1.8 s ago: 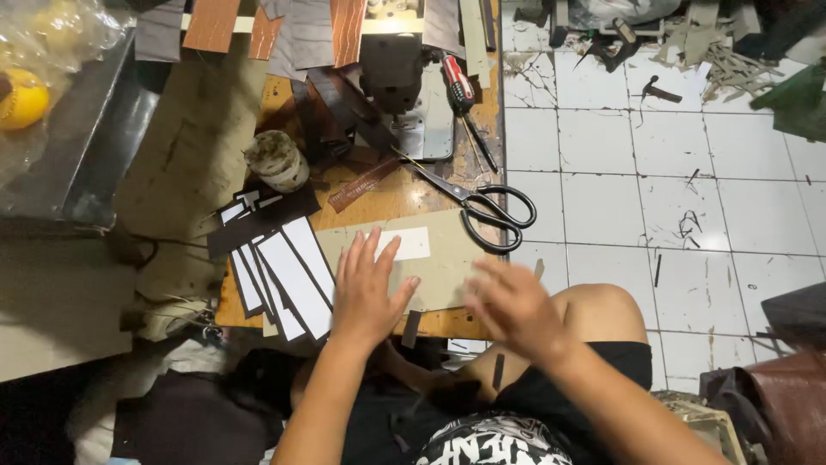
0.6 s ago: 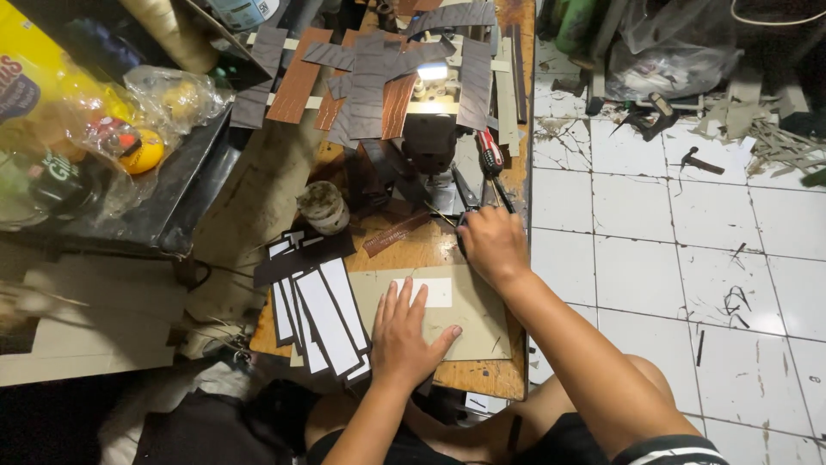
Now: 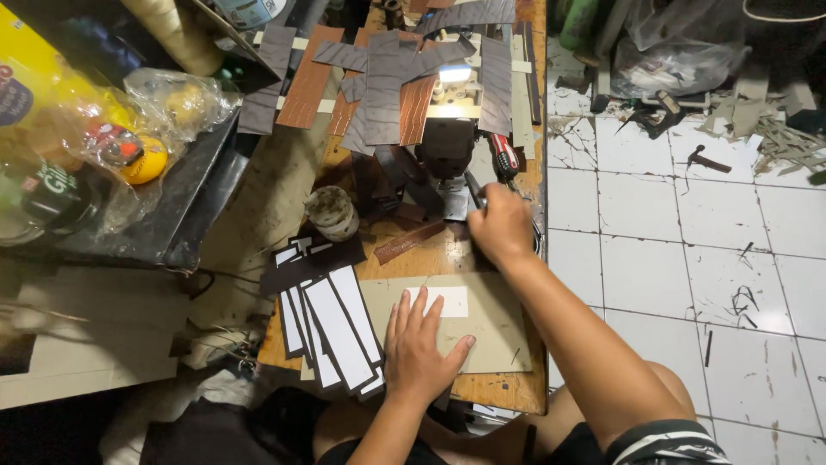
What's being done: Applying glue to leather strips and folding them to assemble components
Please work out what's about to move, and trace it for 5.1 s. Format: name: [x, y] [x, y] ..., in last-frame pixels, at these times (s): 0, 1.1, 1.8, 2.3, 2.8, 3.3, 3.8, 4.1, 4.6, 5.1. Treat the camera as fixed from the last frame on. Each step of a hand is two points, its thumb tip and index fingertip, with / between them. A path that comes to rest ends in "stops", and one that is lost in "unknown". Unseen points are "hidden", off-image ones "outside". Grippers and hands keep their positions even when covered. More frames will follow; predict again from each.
black-handled scissors: [478, 195] [491, 225] stops
small white card: [441, 301] [441, 301] [441, 301] [441, 301] [441, 301] [434, 298] [536, 232] [552, 232] [504, 239] [504, 239]
beige cardboard sheet: [449, 325] [449, 325] [449, 325] [449, 325] [449, 325] [449, 325] [449, 325] [449, 325] [449, 325] [417, 338]
left hand: [471, 339]/[442, 296] [396, 340]/[366, 298] [391, 344]/[361, 302] [394, 344]/[361, 304] [393, 345]/[361, 304] [429, 330]/[418, 287] [438, 328]/[427, 298] [457, 341]/[448, 321] [507, 417]/[483, 367] [481, 410]/[474, 377]
right hand: [481, 210]/[485, 202] [416, 326]/[416, 300] [398, 321]/[406, 310] [398, 321]/[402, 303] [400, 319]/[400, 307] [444, 293]/[443, 281] [570, 251]/[577, 230] [574, 251]/[578, 236] [501, 302]/[492, 289] [441, 333]/[451, 290]

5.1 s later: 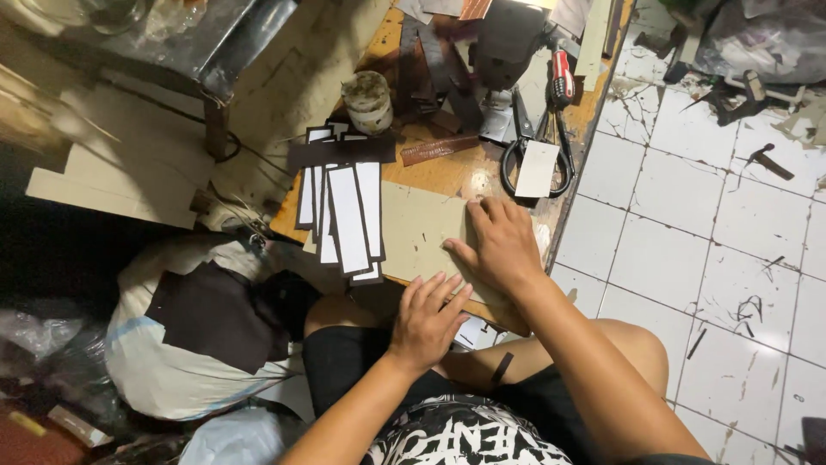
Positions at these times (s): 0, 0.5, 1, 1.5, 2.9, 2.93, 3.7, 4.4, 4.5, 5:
beige cardboard sheet: [426, 239] [426, 241] [430, 248] [437, 247] [448, 255] stops
white glue jar: [369, 107] [369, 107] [369, 107] [369, 107] [469, 180] [467, 180] [462, 179] [472, 178] stops
glue-stained jar lid: [365, 90] [365, 90] [365, 90] [365, 90] [472, 163] [472, 160] [468, 160] [477, 153] [475, 151] [512, 129]
dark leather strip with white backing: [348, 218] [348, 218] [349, 208] [344, 183] [336, 215] stops
left hand: [469, 318]/[471, 287] [465, 313]/[465, 301] [395, 242]/[323, 183] [384, 172]/[323, 122] [487, 203]/[437, 141] [480, 205]/[436, 143] [472, 210]/[448, 153] [479, 212]/[453, 151] [481, 208]/[454, 152] [486, 206]/[457, 155]
right hand: [450, 242]/[470, 204] [454, 249]/[475, 216] [458, 269]/[481, 236] [468, 267]/[486, 238] [479, 207]/[498, 179] [472, 200]/[495, 165] [452, 178]/[468, 140] [475, 163]/[475, 136] [473, 153]/[478, 135] [526, 102]/[520, 104]

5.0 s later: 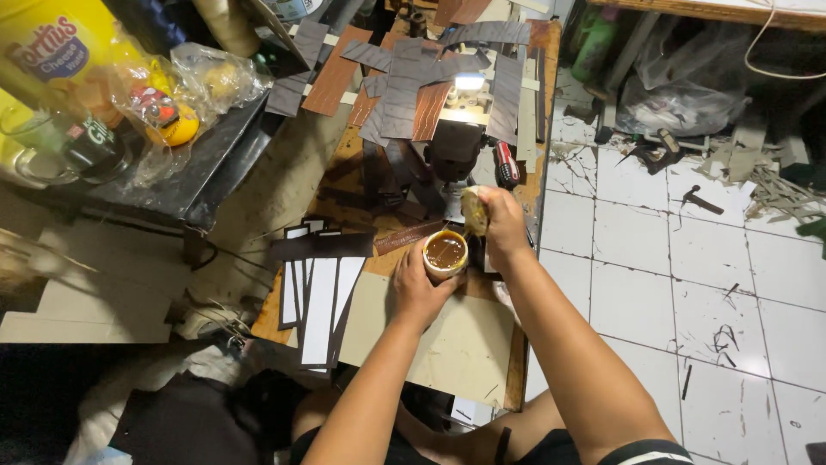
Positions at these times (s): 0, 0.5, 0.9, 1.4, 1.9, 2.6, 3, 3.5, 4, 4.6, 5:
glue-stained jar lid: [474, 212] [578, 191] [549, 205] [504, 218] stops
left hand: [461, 282]/[428, 240] [466, 281]/[424, 238] [466, 279]/[421, 236] [467, 278]/[410, 227] [461, 269]/[406, 228] [478, 339]/[472, 319] [486, 385]/[484, 366] [440, 380]/[435, 385] [408, 383]/[414, 365] [441, 405]/[452, 392] [427, 440]/[435, 373]
right hand: [482, 189]/[477, 191] [595, 195]/[597, 170] [558, 200]/[570, 199] [495, 239]/[537, 189] [552, 247]/[558, 260] [573, 340]/[529, 362] [546, 381]/[489, 379] [531, 397]/[452, 386] [559, 388]/[456, 361] [484, 411]/[484, 372] [480, 430]/[465, 405]

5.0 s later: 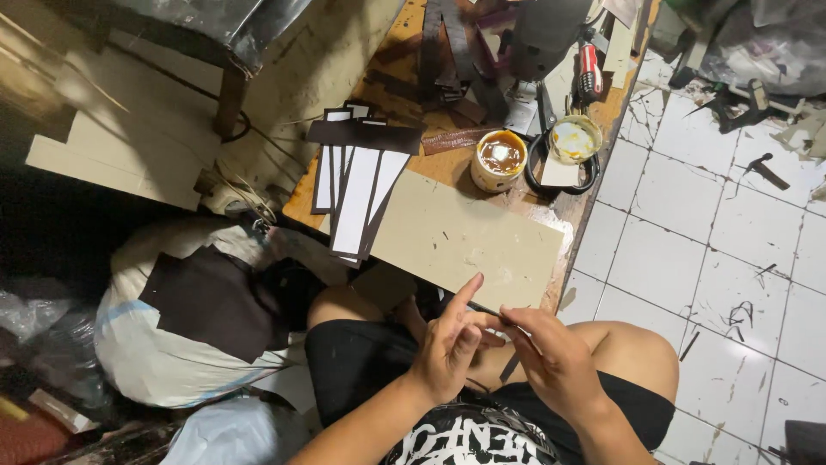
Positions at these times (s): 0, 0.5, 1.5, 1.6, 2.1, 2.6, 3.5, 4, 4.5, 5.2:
dark leather strip with white backing: [364, 136] [364, 136] [383, 137] [382, 133] [423, 188] [478, 255] [404, 268] [516, 246] [505, 248] [519, 249]
left hand: [470, 332]/[477, 276] [475, 341]/[498, 293] [363, 147]/[361, 131] [359, 147]/[360, 137] [404, 197]/[405, 187] [466, 284]/[458, 239] [396, 249]/[390, 213] [506, 244]/[513, 232] [493, 270]/[500, 259] [503, 260]/[508, 246]
right hand: [515, 337]/[506, 310] [528, 326]/[521, 309] [541, 376]/[542, 341] [537, 376]/[539, 340] [557, 346]/[570, 319] [569, 326]/[583, 308] [490, 183]/[512, 131] [513, 201]/[522, 164] [605, 225]/[628, 212] [523, 262]/[532, 219]

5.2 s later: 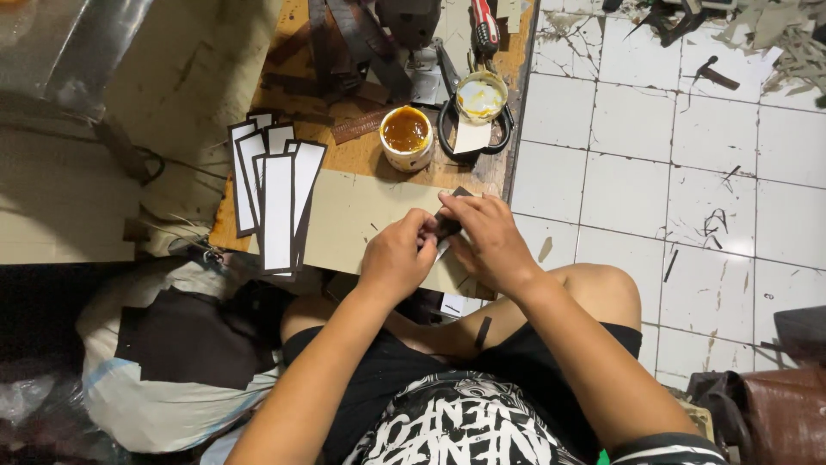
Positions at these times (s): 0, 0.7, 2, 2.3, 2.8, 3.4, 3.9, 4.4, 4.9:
dark leather strip with white backing: [441, 227] [431, 230] [435, 229] [433, 228] [433, 240] [434, 241] [409, 280] [422, 278] [421, 311]
left hand: [429, 242]/[430, 227] [429, 238]/[428, 227] [434, 240]/[432, 229] [467, 295]/[445, 235] [439, 326]/[432, 282] [415, 294]/[428, 280] [394, 298]/[396, 284] [367, 298]/[365, 281] [418, 327]/[411, 283]
right hand: [452, 238]/[443, 196] [486, 232]/[496, 195] [456, 275]/[449, 240] [469, 238]/[458, 186] [435, 245]/[464, 170] [459, 219]/[467, 179] [434, 272]/[414, 258] [476, 260]/[476, 211] [444, 299]/[439, 235]

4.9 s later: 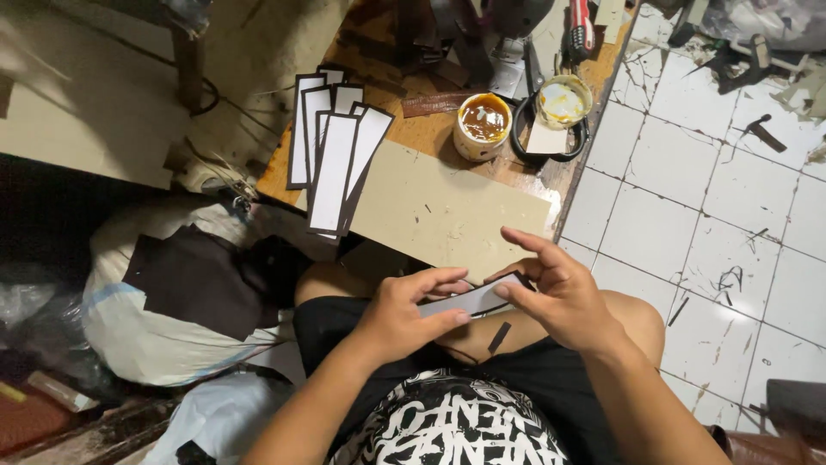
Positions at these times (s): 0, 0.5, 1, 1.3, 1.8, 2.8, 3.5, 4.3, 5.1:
dark leather strip with white backing: [470, 301] [482, 305] [251, 274] [173, 275] [184, 280] stops
dark leather strip with white backing: [332, 173] [332, 173] [332, 173] [332, 173] [334, 168] [482, 222] [488, 214] stops
left hand: [465, 317]/[466, 271] [471, 317]/[472, 279] [253, 299]/[245, 287] [192, 298]/[195, 309] [328, 202]/[297, 177] [455, 237]/[472, 224] [464, 233]/[475, 221] [468, 232]/[471, 231] [470, 230]/[484, 215]
right hand: [495, 294]/[504, 230] [501, 290]/[505, 239] [494, 252]/[508, 221] [503, 254]/[515, 231] [496, 270]/[509, 234] [562, 278]/[579, 256] [510, 245]/[525, 213] [465, 161]/[487, 114] [504, 163]/[533, 124]

